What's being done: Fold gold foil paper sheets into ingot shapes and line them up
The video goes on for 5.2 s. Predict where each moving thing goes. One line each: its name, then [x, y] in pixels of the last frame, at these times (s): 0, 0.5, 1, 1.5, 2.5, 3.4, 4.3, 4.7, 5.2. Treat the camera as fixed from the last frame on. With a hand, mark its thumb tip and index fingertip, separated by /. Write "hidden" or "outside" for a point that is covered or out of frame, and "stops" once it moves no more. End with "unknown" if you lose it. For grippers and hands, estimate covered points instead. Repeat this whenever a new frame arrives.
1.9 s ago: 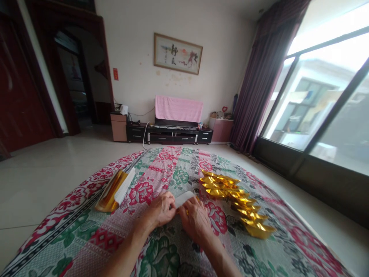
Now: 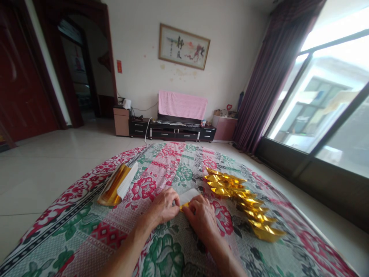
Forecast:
left hand: [175, 207]/[178, 207] [175, 206]/[178, 208] [175, 206]/[178, 210] [174, 205]/[177, 209] [176, 208]/[181, 210] [175, 206]/[179, 207] [177, 205]/[181, 206] [181, 204]/[181, 206] [178, 200]/[181, 200]
right hand: [187, 206]/[190, 215] [187, 205]/[190, 215] [188, 205]/[189, 214] [188, 204]/[189, 213] [191, 206]/[190, 211] [191, 207]/[190, 210] [197, 204]/[193, 205] [199, 204]/[197, 202] [198, 209]/[195, 202]

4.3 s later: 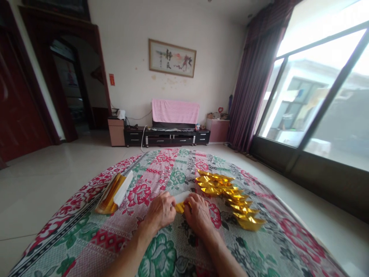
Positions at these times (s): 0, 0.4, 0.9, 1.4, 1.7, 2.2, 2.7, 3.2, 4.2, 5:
gold foil sheet with white backing: [180, 202] [181, 206] [179, 206] [179, 213] [175, 212] [174, 207] [178, 199] stops
right hand: [189, 204]/[186, 205] [190, 204]/[189, 203] [190, 209]/[187, 203] [189, 210]/[184, 203] [185, 222]/[176, 216] [182, 221]/[176, 221] [182, 214]/[178, 213] [183, 209]/[179, 211] [190, 215]/[181, 216] [191, 213]/[183, 215]

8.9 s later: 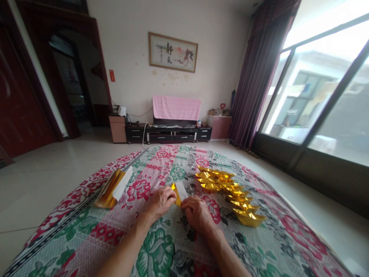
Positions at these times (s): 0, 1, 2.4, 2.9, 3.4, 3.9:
gold foil sheet with white backing: [179, 194] [178, 195] [184, 203] stops
left hand: [174, 198]/[175, 200] [167, 195]/[171, 190] [177, 202]/[183, 203] [177, 206]/[182, 203] [176, 208]/[180, 208] [176, 208]/[179, 208]
right hand: [189, 209]/[180, 211] [189, 210]/[180, 212] [187, 222]/[180, 216] [187, 222]/[180, 217] [184, 221]/[180, 215] [187, 216]/[181, 214]

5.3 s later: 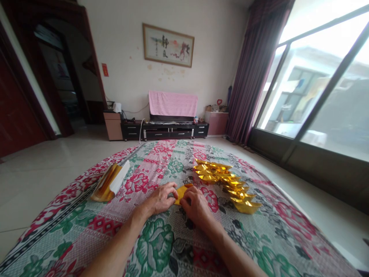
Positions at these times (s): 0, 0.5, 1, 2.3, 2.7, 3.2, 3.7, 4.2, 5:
left hand: [173, 199]/[178, 199] [172, 199]/[178, 199] [173, 199]/[177, 201] [175, 200]/[177, 201] [174, 199]/[176, 200] [174, 201]/[176, 201] [167, 191]/[172, 188] [175, 195]/[176, 194] [181, 203]/[187, 202]
right hand: [184, 199]/[184, 204] [185, 199]/[184, 203] [185, 200]/[184, 199] [188, 203]/[183, 200] [182, 200]/[185, 200] [198, 198]/[192, 192] [193, 197]/[189, 195] [190, 199]/[187, 202] [198, 202]/[190, 202]

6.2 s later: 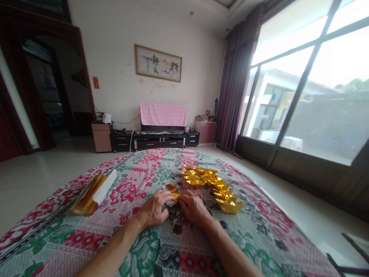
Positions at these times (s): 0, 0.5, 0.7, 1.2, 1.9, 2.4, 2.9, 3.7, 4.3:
left hand: [165, 210]/[176, 200] [172, 207]/[177, 209] [172, 207]/[176, 209] [173, 203]/[175, 205] stops

